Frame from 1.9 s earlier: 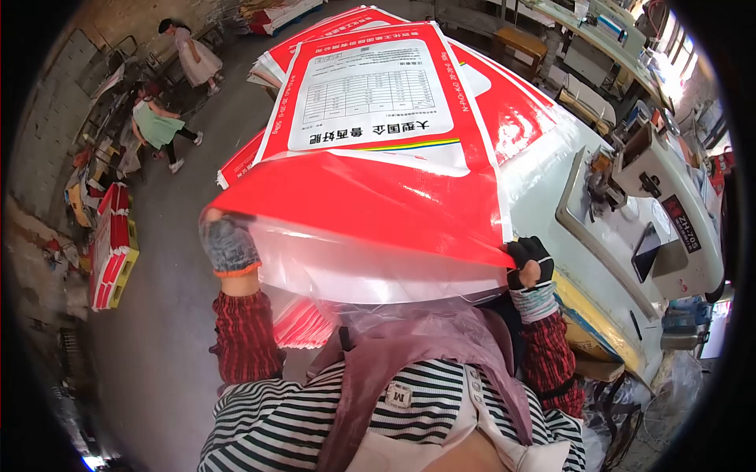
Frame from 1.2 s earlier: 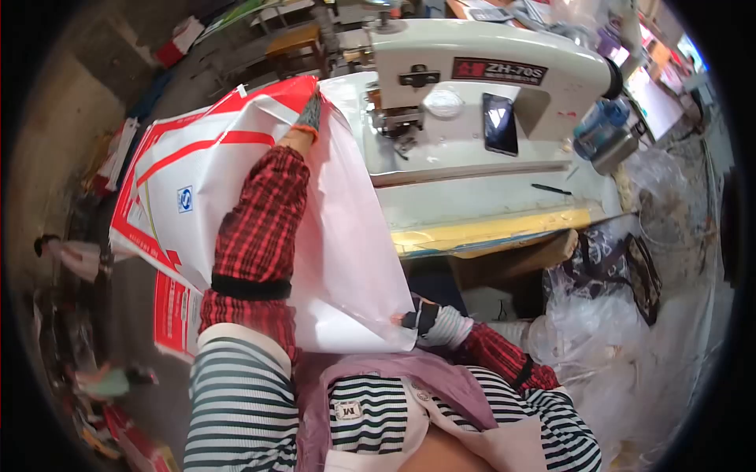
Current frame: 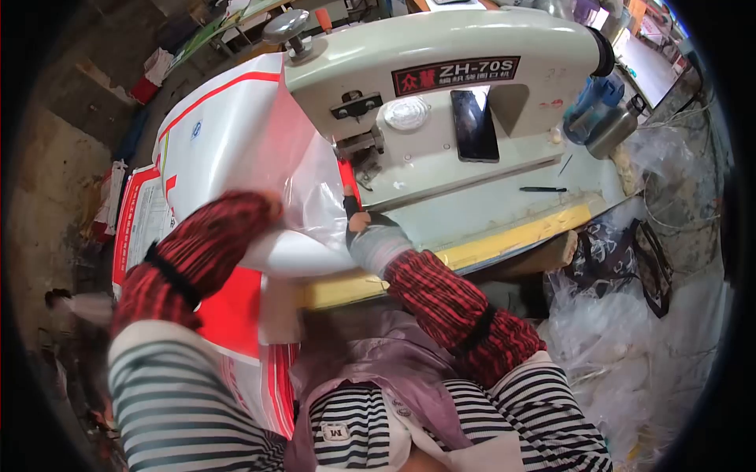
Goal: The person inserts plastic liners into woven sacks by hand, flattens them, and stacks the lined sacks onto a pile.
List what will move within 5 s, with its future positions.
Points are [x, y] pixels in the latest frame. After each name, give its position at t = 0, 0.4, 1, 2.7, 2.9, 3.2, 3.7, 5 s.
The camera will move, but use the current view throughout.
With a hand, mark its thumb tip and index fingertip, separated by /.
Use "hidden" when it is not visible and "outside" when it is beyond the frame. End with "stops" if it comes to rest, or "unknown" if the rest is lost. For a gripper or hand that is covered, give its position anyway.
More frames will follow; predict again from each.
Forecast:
red and white woven sack: [242, 177] [238, 231] [244, 245] [250, 225] [233, 207] [237, 208] [230, 232] [235, 243]
left hand: [296, 203]/[300, 195] [310, 282]/[306, 267] [363, 383]/[357, 379] [407, 355]/[405, 346] [346, 282]/[349, 276] [299, 338]/[294, 330] [323, 269]/[329, 262] [358, 288]/[349, 276]
right hand: [364, 234]/[367, 216] [360, 229]/[359, 209] [362, 268]/[368, 266] [367, 275]/[373, 274] [364, 280]/[367, 278] [344, 258]/[354, 236] [362, 273]/[352, 246] [371, 324]/[360, 303]

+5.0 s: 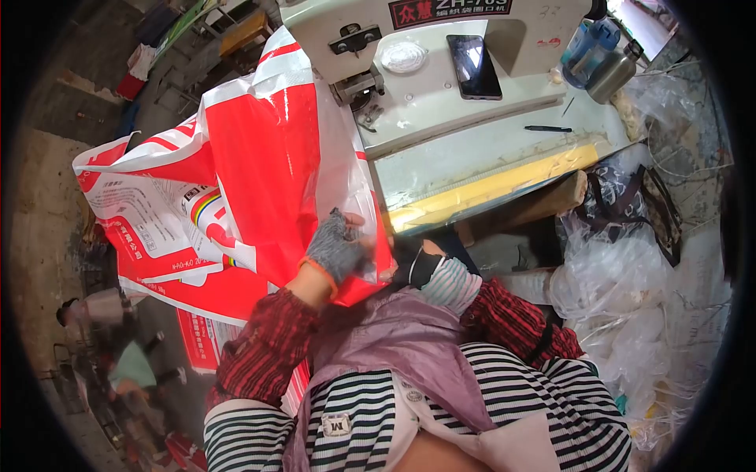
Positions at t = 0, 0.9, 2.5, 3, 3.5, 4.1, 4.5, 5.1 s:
red and white woven sack: [236, 195] [232, 155] [152, 257] [176, 357] [196, 399] [211, 370] [200, 354] [200, 354]
red and white woven sack: [195, 286] [195, 286] [195, 286] [195, 286] [195, 286] [195, 286] [195, 286] [131, 263]
left hand: [369, 231]/[359, 220] [369, 283]/[366, 278] [135, 311]/[139, 313] [249, 403]/[255, 392] [284, 453]/[285, 455] [300, 414]/[305, 416] [314, 411]/[315, 413] [194, 293]/[184, 291]
right hand: [387, 267]/[373, 245] [369, 202]/[375, 200] [353, 289]/[330, 276] [337, 208]/[343, 212] [242, 338]/[242, 336] [286, 285]/[289, 278] [303, 282]/[304, 274] [325, 294]/[318, 292]

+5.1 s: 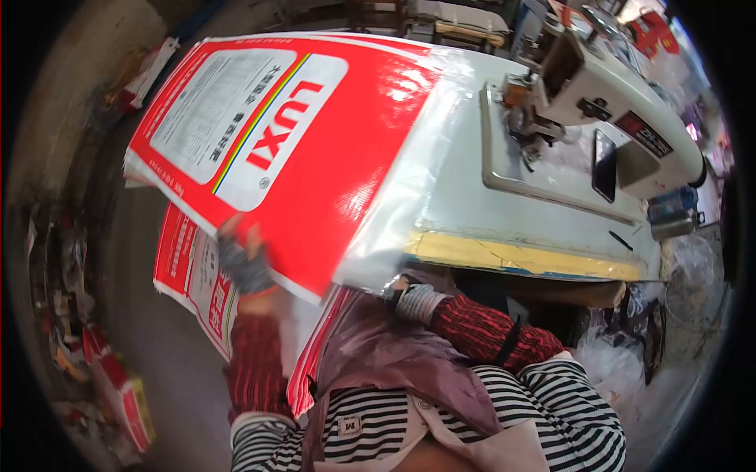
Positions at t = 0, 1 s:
red and white woven sack: [278, 136] [308, 101]
left hand: [257, 223]/[244, 213] [307, 137]/[302, 142]
right hand: [380, 287]/[369, 281] [440, 209]/[444, 204]

